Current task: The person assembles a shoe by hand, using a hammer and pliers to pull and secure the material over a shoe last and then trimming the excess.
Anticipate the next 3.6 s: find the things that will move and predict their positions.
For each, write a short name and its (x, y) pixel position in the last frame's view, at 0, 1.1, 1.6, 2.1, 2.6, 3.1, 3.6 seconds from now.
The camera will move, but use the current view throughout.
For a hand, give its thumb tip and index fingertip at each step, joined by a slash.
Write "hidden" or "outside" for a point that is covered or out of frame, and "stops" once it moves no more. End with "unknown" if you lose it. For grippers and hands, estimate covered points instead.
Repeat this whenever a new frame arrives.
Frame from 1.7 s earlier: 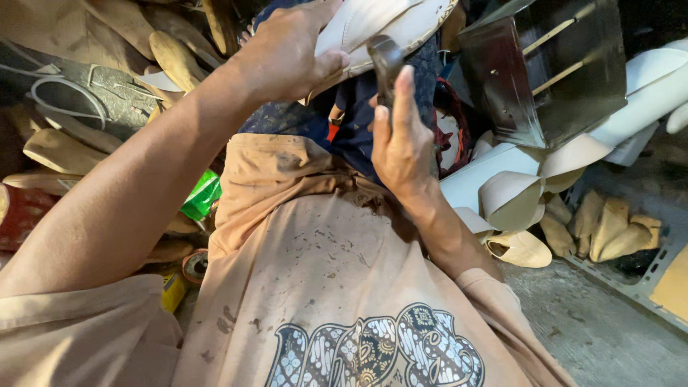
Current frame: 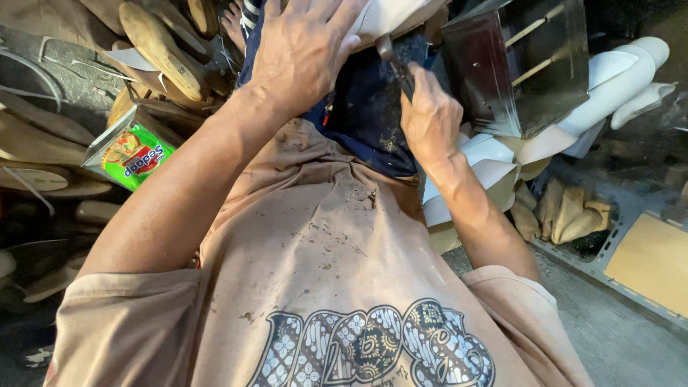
cream slip-on shoe on a wooden last: (371, 19) (382, 6) (378, 11) (374, 16) (361, 27) (381, 14) (370, 4)
metal pincers with dark handles: (402, 73) (429, 59) (433, 44) (382, 186) (382, 186) (414, 181) (424, 71)
left hand: (357, 45)/outside (362, 30)/outside unknown
right hand: (405, 100)/(411, 72) (434, 82)/(439, 46) (439, 64)/(445, 46) (414, 54)/(433, 11) outside (425, 178)/(402, 176) (428, 97)/(433, 71)

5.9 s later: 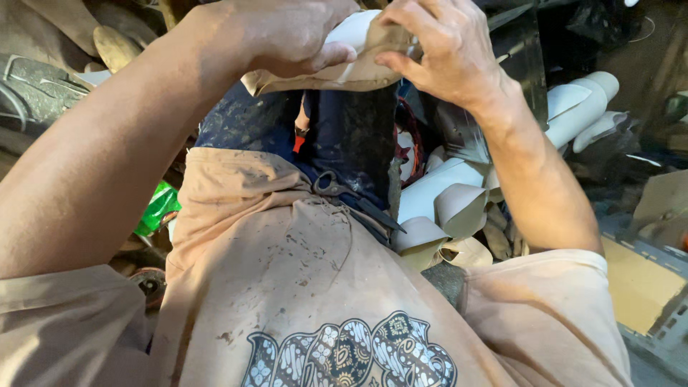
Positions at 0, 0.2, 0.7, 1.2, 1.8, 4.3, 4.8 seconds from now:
cream slip-on shoe on a wooden last: (335, 56) (320, 54) (311, 63) (348, 59) (348, 48) hidden hidden
metal pincers with dark handles: (357, 201) (357, 201) (357, 201) (373, 208) (397, 135) (394, 119) (403, 76)
left hand: (350, 61)/(340, 31) (346, 58)/(345, 30) (345, 60)/(343, 44) (350, 84)/(347, 29) (357, 68)/(347, 24) unknown
right hand: (376, 58)/(394, 26) (376, 33)/(383, 31) (391, 38)/(391, 30) (386, 204)/(367, 203) (389, 136)/(378, 140) (395, 137)/(393, 126) (403, 92)/(422, 85)

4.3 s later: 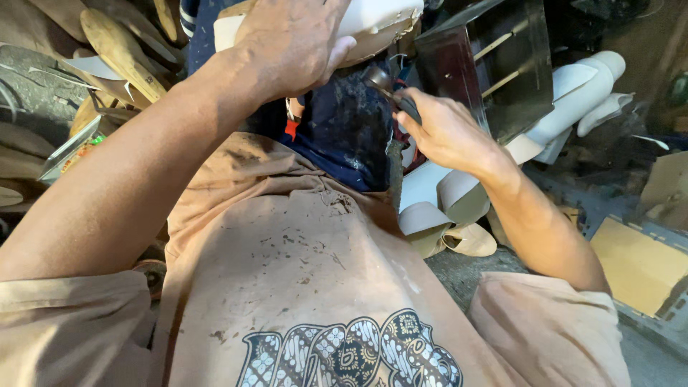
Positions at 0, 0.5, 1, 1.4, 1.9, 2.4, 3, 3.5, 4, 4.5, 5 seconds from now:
cream slip-on shoe on a wooden last: hidden hidden (343, 46) (330, 35) (335, 44) (346, 49) (331, 54) (332, 50) (337, 54) (326, 55) (312, 61)
metal pincers with dark handles: (402, 101) (412, 53) (401, 99) (388, 122) (410, 83) (415, 93) (399, 105) (411, 90) (405, 105) (356, 212) (358, 212)
right hand: (402, 122)/(400, 110) (410, 73)/(431, 65) (396, 106)/(410, 104) (389, 138)/(408, 139) (408, 108)/(418, 107) (405, 99)/(416, 93) (394, 127)/(413, 124) (414, 107)/(424, 107) (396, 112)/(407, 111) (369, 223)/(356, 189) outside

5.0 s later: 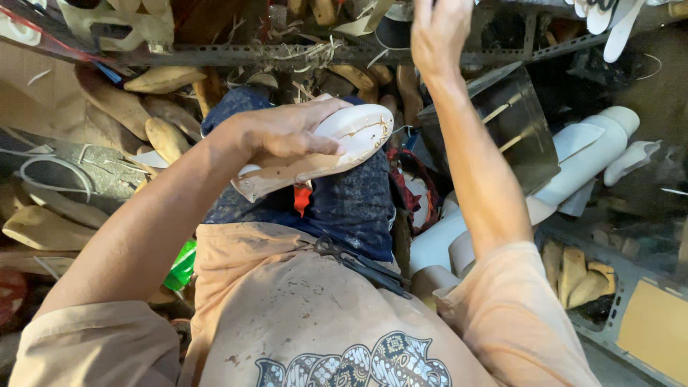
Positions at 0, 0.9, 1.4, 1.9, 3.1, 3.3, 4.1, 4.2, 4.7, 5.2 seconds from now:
cream slip-on shoe on a wooden last: (317, 151) (322, 154) (321, 154) (321, 155) (316, 151) (332, 194) (321, 164) (319, 165) (315, 173) (323, 169)
cobbler's hammer with wooden handle: hidden (402, 151) (438, 138) (382, 185) (380, 171) (467, 185) (422, 183) (395, 170) (374, 144) (400, 203)
left hand: (338, 158)/(358, 120) (341, 166)/(368, 120) (340, 168)/(365, 117) (340, 127)/(361, 116) (334, 120)/(355, 114) (342, 225)/(356, 170) (324, 205)/(307, 170) (327, 206)/(308, 174) (330, 210)/(306, 178) (330, 207)/(306, 172)
right hand: outside (390, 162)/(396, 142) (430, 147)/(427, 143) (374, 187)/(377, 175) (381, 174)/(387, 164) (468, 184)/(463, 192) (409, 204)/(400, 191) (376, 191)/(376, 177) (359, 167)/(377, 171) (382, 215)/(386, 207)

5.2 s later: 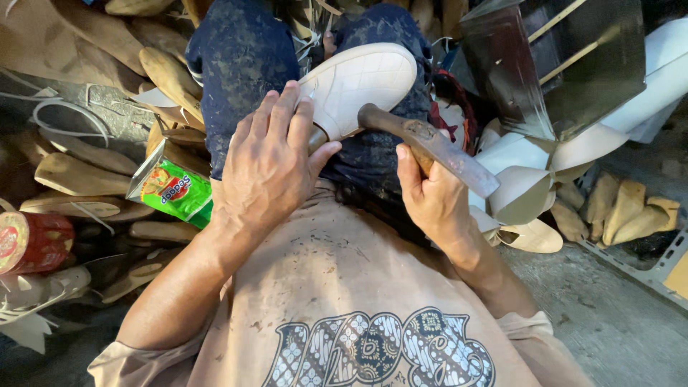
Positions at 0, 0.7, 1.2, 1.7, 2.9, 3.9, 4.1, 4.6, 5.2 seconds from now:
cream slip-on shoe on a wooden last: (328, 102) (324, 104) (322, 96) (299, 91) (295, 92) (158, 136) (233, 148) (260, 152) (219, 64)
cobbler's hammer with wooden handle: (425, 145) (424, 147) (448, 89) hidden hidden hidden hidden hidden hidden
left hand: (340, 150)/(307, 107) (337, 144)/(304, 106) (345, 157)/(319, 123) (308, 141)/(300, 110) (244, 65)/(313, 36) (103, 176)/(186, 82) (171, 167)/(256, 103) (179, 158)/(279, 106) (163, 63)/(209, 21)
right hand: (403, 157)/(408, 146) (423, 136)/(427, 119) (440, 93)/(441, 78) outside (328, 183)/(329, 110) (395, 128)/(377, 107) (388, 128)/(369, 108) (395, 129)/(377, 109) (395, 114)/(379, 97)

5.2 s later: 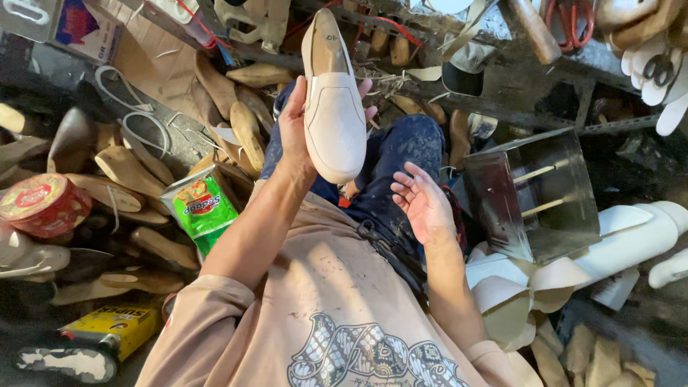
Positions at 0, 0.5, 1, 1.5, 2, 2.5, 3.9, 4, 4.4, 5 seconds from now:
cream slip-on shoe on a wooden last: (332, 99) (338, 103) (343, 104) (349, 107) (352, 108) (347, 91) (399, 143) (399, 146) (386, 147) (380, 137)
metal pincers with dark handles: (390, 253) (390, 253) (390, 253) (390, 253) (390, 253) (390, 253) (435, 252) (434, 239) (436, 201) (468, 235)
left hand: (301, 88)/(341, 75) (308, 91)/(352, 79) (315, 91)/(354, 79) (326, 91)/(363, 90) (322, 91)/(379, 79) (365, 119)/(330, 77) (411, 171)/(425, 137) (413, 172)/(424, 142) (412, 174)/(424, 140) (414, 147)/(413, 125)
right hand: (419, 186)/(409, 173) (415, 186)/(406, 175) (416, 186)/(408, 174) (416, 186)/(407, 174) (413, 187)/(405, 176) (410, 205)/(436, 151) (445, 264)/(415, 244) (420, 260)/(411, 236) (434, 224)/(437, 202) (464, 246)/(467, 231)

